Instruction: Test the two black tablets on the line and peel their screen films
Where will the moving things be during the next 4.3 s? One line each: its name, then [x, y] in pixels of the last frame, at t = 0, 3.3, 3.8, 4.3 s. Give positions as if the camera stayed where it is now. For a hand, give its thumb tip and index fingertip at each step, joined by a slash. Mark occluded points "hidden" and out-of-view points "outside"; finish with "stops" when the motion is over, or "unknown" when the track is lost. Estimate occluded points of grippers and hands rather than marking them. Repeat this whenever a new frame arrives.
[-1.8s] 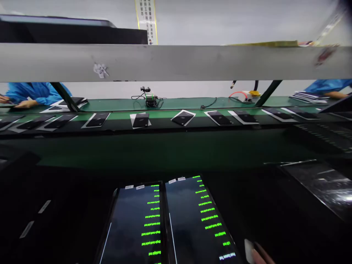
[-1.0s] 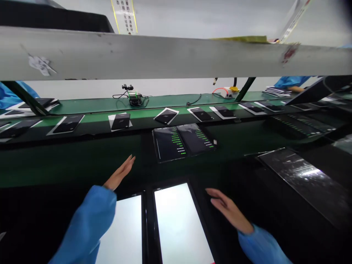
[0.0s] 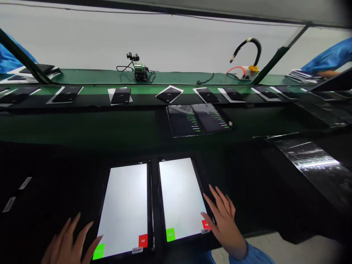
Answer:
black tablet: [124, 209] hidden [129, 192] [129, 192]
black tablet: [183, 197] [185, 178] stops
clear screen film: [124, 209] hidden [129, 192] [129, 192]
clear screen film: [183, 197] [185, 178] stops
right hand: [204, 211]/[203, 194] [205, 175]/[200, 171] [195, 212]/[192, 194] [192, 208]/[190, 197]

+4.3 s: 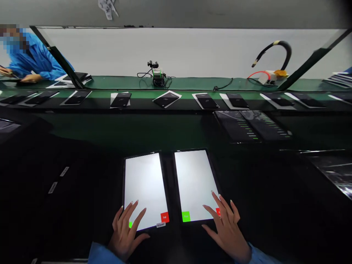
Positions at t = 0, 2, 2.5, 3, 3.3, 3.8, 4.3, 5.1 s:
clear screen film: [145, 191] hidden hidden hidden [128, 191] [144, 192] stops
clear screen film: [197, 185] [229, 183] [229, 182] [228, 183] [223, 181] [200, 182] [197, 185] [197, 185]
right hand: [205, 218]/[204, 206] [249, 212]/[250, 213] [248, 209]/[249, 210] [248, 208]/[248, 209] [245, 208]/[246, 209] [220, 212]/[220, 211] [202, 231]/[198, 220] [200, 232]/[196, 219]

